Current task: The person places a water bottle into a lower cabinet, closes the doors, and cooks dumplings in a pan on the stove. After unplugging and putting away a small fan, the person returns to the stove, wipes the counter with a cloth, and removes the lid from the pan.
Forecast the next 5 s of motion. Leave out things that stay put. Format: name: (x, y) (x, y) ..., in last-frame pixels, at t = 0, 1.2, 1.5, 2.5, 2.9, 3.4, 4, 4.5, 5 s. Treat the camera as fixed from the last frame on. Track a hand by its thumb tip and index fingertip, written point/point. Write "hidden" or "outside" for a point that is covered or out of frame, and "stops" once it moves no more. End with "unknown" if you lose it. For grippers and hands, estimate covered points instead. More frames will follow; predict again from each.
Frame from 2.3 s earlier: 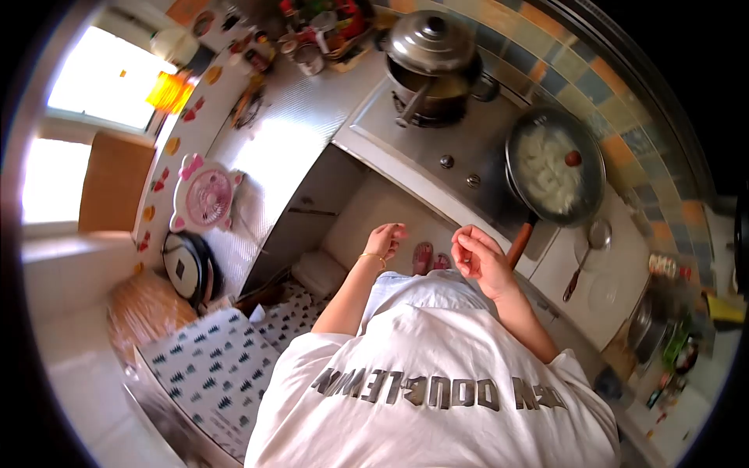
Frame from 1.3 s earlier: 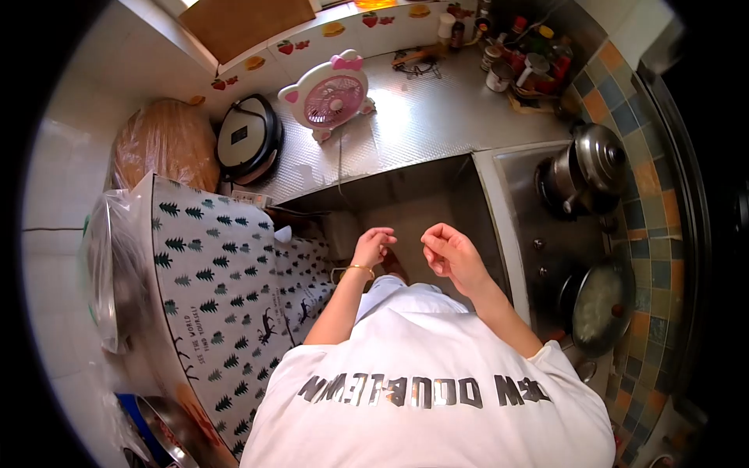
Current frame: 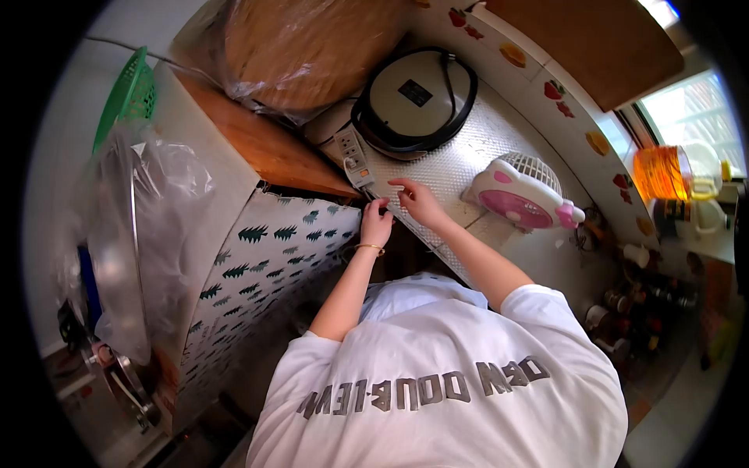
pink and white cat-shaped fan: (522, 199) (522, 199) (522, 199) (522, 199) (522, 199) (522, 199) (519, 194) (518, 194) (458, 243)
left hand: (387, 211)/(385, 200) (376, 192)/(360, 173) (384, 194)/(360, 172) (383, 195)/(375, 181) (382, 192)/(370, 170) (405, 196)/(381, 169) (447, 262)/(459, 219) (422, 272)/(421, 240) (414, 278)/(399, 255)
right hand: (398, 193)/(391, 179) (368, 173)/(371, 163) (367, 170)/(368, 160) (352, 163)/(348, 157) (343, 156)/(341, 152) (383, 180)/(390, 175) (565, 188)/(563, 184) (544, 187)/(539, 178) (483, 251)/(473, 237)

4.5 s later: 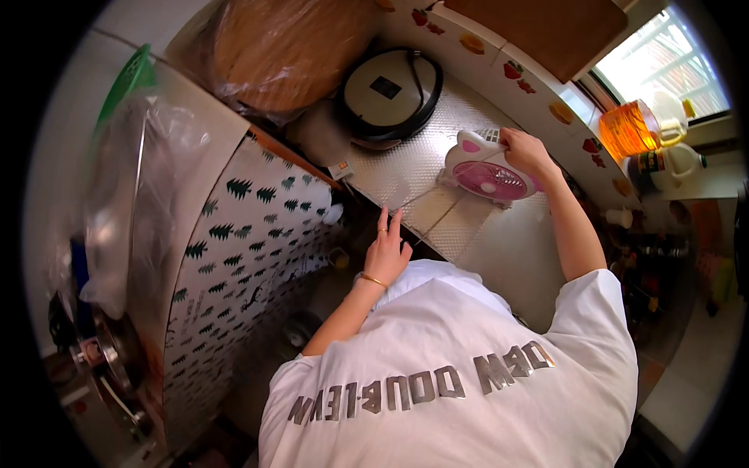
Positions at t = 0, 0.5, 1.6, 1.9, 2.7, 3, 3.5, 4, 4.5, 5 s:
pink and white cat-shaped fan: (490, 170) (434, 219) (272, 398) (263, 419) (272, 438) (276, 462) outside outside outside outside
left hand: (404, 244)/(399, 212) (396, 252)/(379, 229) (312, 394)/(301, 390) (323, 394)/(325, 390) outside outside outside outside outside outside
right hand: (511, 150)/(505, 143) (456, 202)/(445, 191) (238, 418)/(239, 417) (227, 436)/(229, 435) (245, 457)/(250, 454) outside outside outside outside outside

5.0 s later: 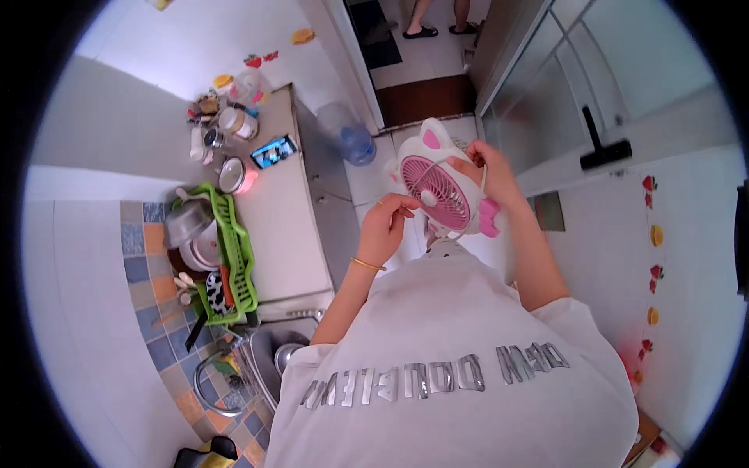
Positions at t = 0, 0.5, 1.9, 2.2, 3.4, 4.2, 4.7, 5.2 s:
pink and white cat-shaped fan: (442, 187) (450, 39) outside outside outside outside (660, 32) (680, 76)
white door with metal lever handle: hidden hidden hidden hidden (664, 101) (664, 101) (664, 101) (694, 116)
left hand: (397, 214)/(413, 207) (410, 51)/(420, 40) outside outside outside outside (673, 41)/(679, 45) (696, 83)/(705, 91)
right hand: (452, 162)/(471, 164) (454, 26)/(470, 31) outside outside outside outside (659, 30)/(662, 34) (679, 74)/(682, 83)

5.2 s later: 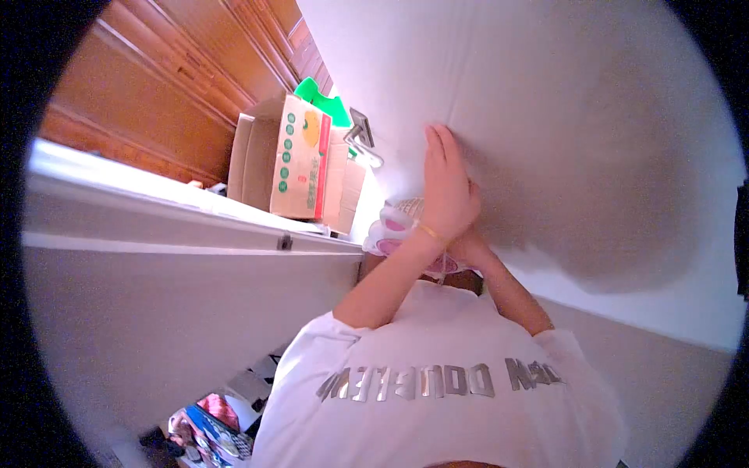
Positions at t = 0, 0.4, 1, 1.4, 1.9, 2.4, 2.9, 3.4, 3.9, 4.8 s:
pink and white cat-shaped fan: (401, 232) (365, 163) (390, 57) (418, 16) outside outside outside outside outside outside
white door with metal lever handle: (503, 135) (517, 111) (560, 91) (537, 23) stops
left hand: (461, 177)/(439, 127) (435, 144)/(453, 113) (461, 89)/(462, 86) (425, 14)/(431, 6) outside outside outside outside outside outside
right hand: (425, 238)/(429, 212) (391, 174)/(394, 154) (398, 75)/(412, 74) (423, 27)/(431, 26) outside outside outside outside outside outside

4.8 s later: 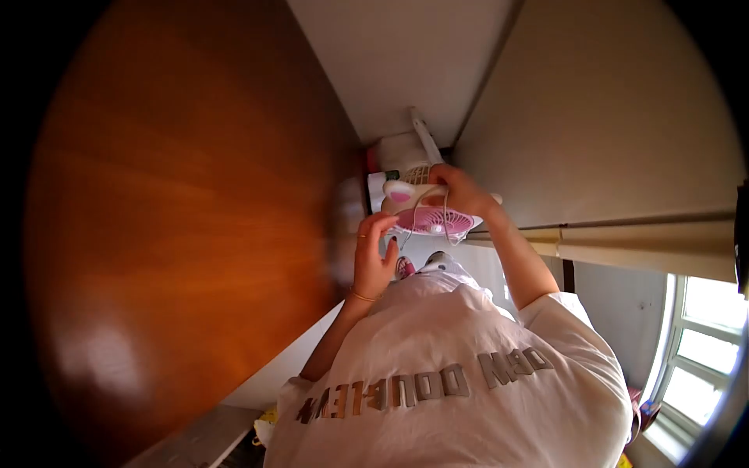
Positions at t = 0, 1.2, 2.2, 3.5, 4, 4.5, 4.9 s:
pink and white cat-shaped fan: (428, 208) (382, 132) (384, 146) hidden hidden hidden hidden
left hand: (392, 241)/(394, 221) (401, 253)/(400, 238) (400, 280)/(398, 266) (244, 438)/(237, 435) (220, 441)/(215, 438) (197, 443)/(193, 441) (187, 455)/(184, 458)
right hand: (430, 205)/(437, 187) (386, 133)/(382, 126) (404, 220)/(401, 217) (221, 407)/(225, 406) (195, 426)/(199, 426) (173, 425)/(176, 425) (151, 415)/(154, 415)

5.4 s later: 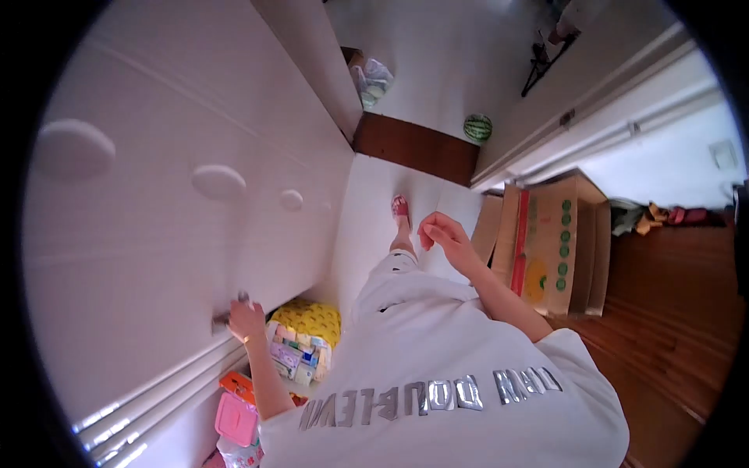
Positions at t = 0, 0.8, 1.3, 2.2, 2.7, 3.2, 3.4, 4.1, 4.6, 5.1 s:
white door with metal lever handle: (211, 205) (205, 62) outside hidden hidden hidden hidden hidden hidden hidden
frosted glass door with black handle: hidden hidden hidden hidden (106, 111) (106, 111) (106, 111) (106, 111) (113, 166) (135, 168)
left hand: (253, 304)/(240, 303) (323, 60)/(309, 64) outside outside outside (192, 0)/(189, 2) (179, 17)/(177, 19) (147, 85)/(147, 88) (139, 171)/(140, 176) (150, 199)/(153, 203)
right hand: (427, 226)/(424, 234) outside/(434, 2) outside outside outside outside (173, 15)/(178, 12) (126, 78)/(126, 75) (97, 141)/(99, 136) (89, 201)/(89, 197)

